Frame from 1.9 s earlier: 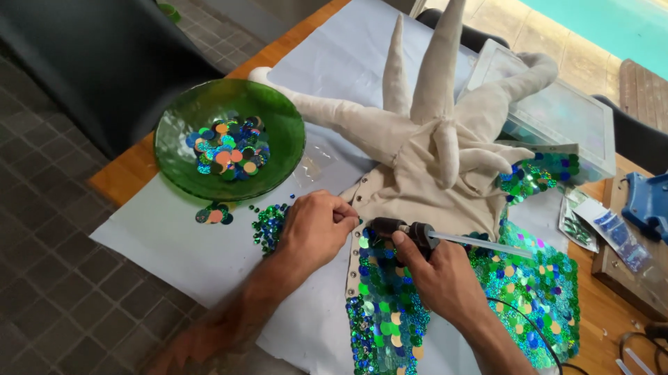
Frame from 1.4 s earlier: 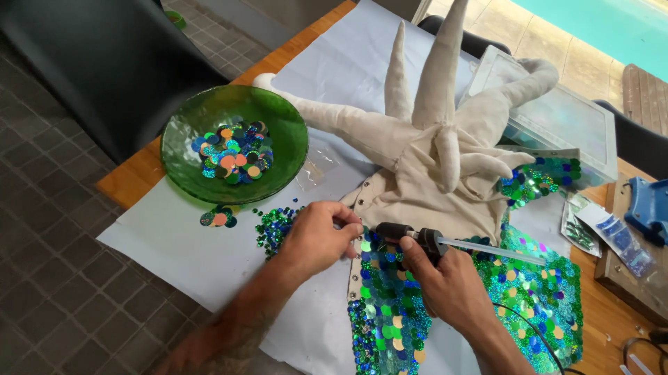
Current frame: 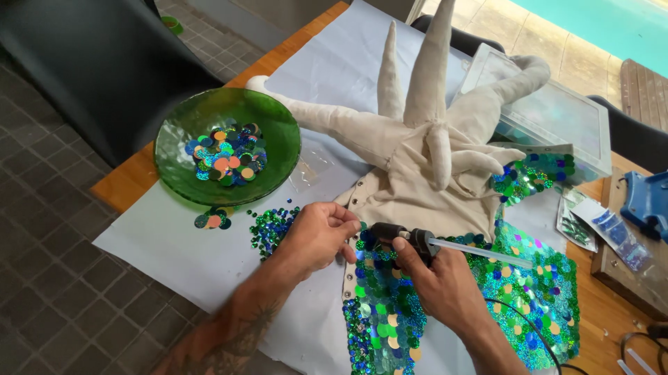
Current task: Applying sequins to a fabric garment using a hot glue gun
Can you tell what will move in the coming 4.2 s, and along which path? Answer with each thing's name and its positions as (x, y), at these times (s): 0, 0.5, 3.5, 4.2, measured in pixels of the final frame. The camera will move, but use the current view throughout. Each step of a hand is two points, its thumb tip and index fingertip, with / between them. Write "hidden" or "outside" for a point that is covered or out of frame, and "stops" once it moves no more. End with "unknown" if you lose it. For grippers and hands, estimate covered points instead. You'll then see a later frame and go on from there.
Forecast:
black hot glue gun: (405, 236) (410, 239) (450, 279) (458, 273)
left hand: (361, 224)/(359, 228) (364, 225)/(356, 225) (228, 162)/(223, 162) (267, 173)/(267, 173)
right hand: (397, 239)/(398, 267) (403, 240)/(396, 267) (465, 288)/(436, 272) (469, 281)/(435, 270)

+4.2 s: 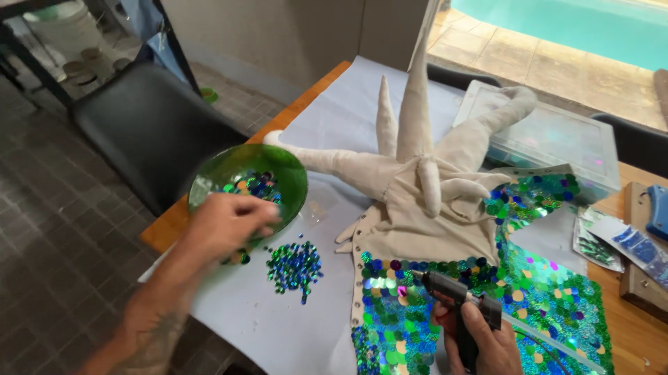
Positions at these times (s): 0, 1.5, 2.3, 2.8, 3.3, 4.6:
black hot glue gun: (459, 296) (419, 267) (416, 267) (424, 270) (438, 260) (403, 243)
dark green round sequin: (279, 211) (367, 258) (367, 258) (375, 255) stops
left hand: (275, 212)/(277, 212) (366, 254)/(366, 259) (364, 254)/(365, 259) (378, 255)/(375, 257) (372, 255)/(374, 257) (371, 257)/(354, 251)
right hand: (469, 304)/(439, 295) (410, 268)/(414, 299) (410, 271)/(412, 304) (417, 274)/(425, 300) (407, 273)/(422, 261) (385, 255)/(402, 248)

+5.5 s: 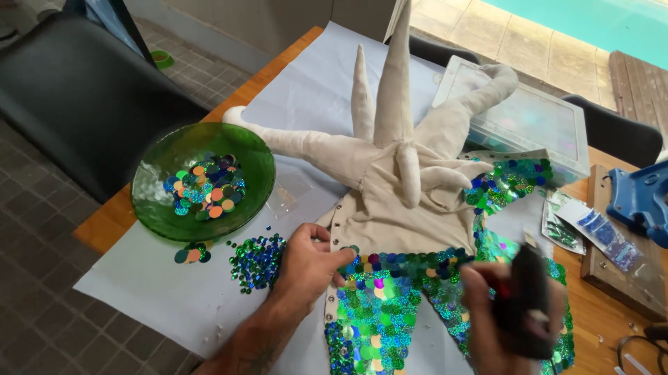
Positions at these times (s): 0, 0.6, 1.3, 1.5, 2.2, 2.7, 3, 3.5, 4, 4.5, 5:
black hot glue gun: (525, 297) (639, 331) (615, 327) (610, 326) (550, 304) (573, 287) (590, 276) (570, 276) (565, 274) (563, 274) (551, 272)
iridescent round sequin: hidden hidden hidden hidden hidden hidden hidden (199, 174) (192, 247) hidden hidden
left hand: (353, 252)/(332, 239) (360, 245)/(335, 228) (358, 253)/(332, 231) (356, 252)/(334, 229) (356, 251)/(331, 230) (220, 184)/(223, 174) (202, 176)/(210, 161) (199, 173)/(200, 159) (187, 239)/(187, 236) (189, 241)/(180, 212) (218, 267)/(197, 253)
right hand: (468, 274)/(497, 269) (550, 312)/(544, 320) (539, 313)/(552, 320) (538, 318)/(562, 317) (519, 296)/(481, 289) unknown

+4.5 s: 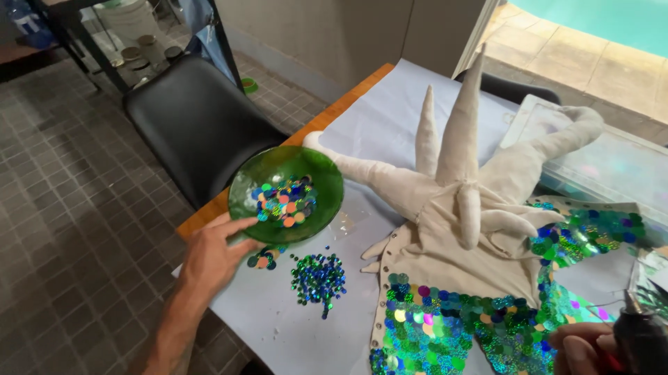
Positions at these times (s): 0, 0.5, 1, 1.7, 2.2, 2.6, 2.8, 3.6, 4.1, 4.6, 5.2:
black hot glue gun: (643, 342) (631, 338) (629, 340) (600, 342) (474, 322) (474, 306) (479, 304) (464, 290) (456, 281) (456, 312) (455, 310)
green round sequin: hidden hidden hidden (259, 265) (366, 306) (416, 317) (389, 299) (399, 281) (413, 295) (393, 270) (393, 271)
left hand: (259, 246)/(255, 220) (279, 272)/(264, 258) (266, 267)/(269, 267) (256, 269)/(259, 253) (364, 300)/(365, 302) (413, 315)/(414, 317) (388, 294)/(380, 278) (398, 290)/(397, 285) (411, 297)/(405, 297) (396, 273)/(393, 275) (398, 273)/(399, 272)
right hand: (569, 343)/(594, 341) (581, 341)/(550, 338) (562, 346)/(585, 342) (560, 352)/(535, 349) (442, 319)/(443, 325) (424, 313)/(442, 303) (430, 305)/(448, 301) (422, 290)/(439, 286) (418, 289)/(432, 283) (449, 320)/(451, 333) (446, 308)/(445, 339)

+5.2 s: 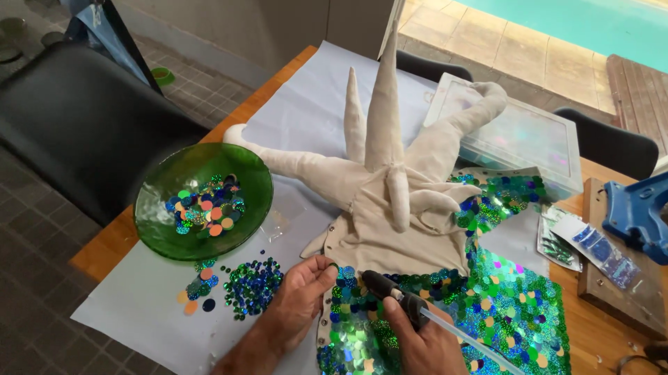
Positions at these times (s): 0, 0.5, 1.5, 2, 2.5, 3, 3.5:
black hot glue gun: (397, 296) (395, 297) (420, 295) (393, 265) (387, 261) (400, 271) (480, 335)
green round sequin: (333, 268) (331, 267) (354, 279) (344, 275) (345, 271) (351, 271) (350, 268)
left hand: (338, 270)/(340, 268) (338, 271)/(342, 268) (352, 279)/(354, 274) (348, 276)/(347, 269) (347, 273)/(337, 266) (354, 273)/(333, 263) (338, 265)/(331, 237)
right hand: (388, 297)/(391, 325) (385, 299)/(394, 328) (385, 299)/(393, 294) (365, 277)/(380, 267) (363, 272)/(381, 262) (373, 273)/(392, 265) (426, 318)/(442, 322)

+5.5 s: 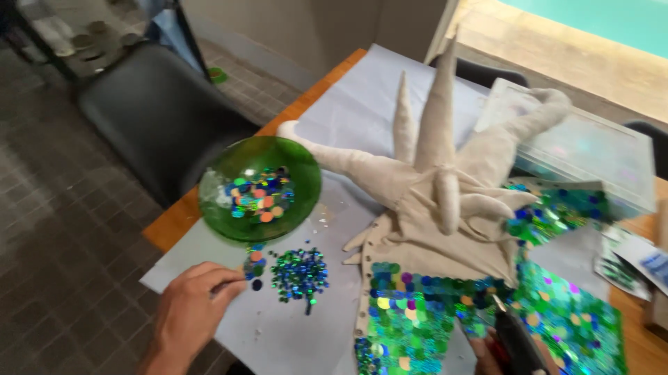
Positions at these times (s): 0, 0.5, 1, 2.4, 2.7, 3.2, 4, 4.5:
black hot glue gun: hidden hidden (501, 343) (442, 297) (440, 297) (442, 298) (486, 307) (453, 291)
green round sequin: hidden (264, 267) (276, 271) (379, 272) (380, 273) (379, 274) (401, 269) (408, 292)
left hand: (243, 286)/(242, 278) (260, 273)/(268, 260) (280, 280)/(278, 267) (377, 275)/(378, 270) (376, 277)/(376, 272) (376, 276)/(376, 274) (401, 279)/(399, 274) (405, 293)/(406, 293)

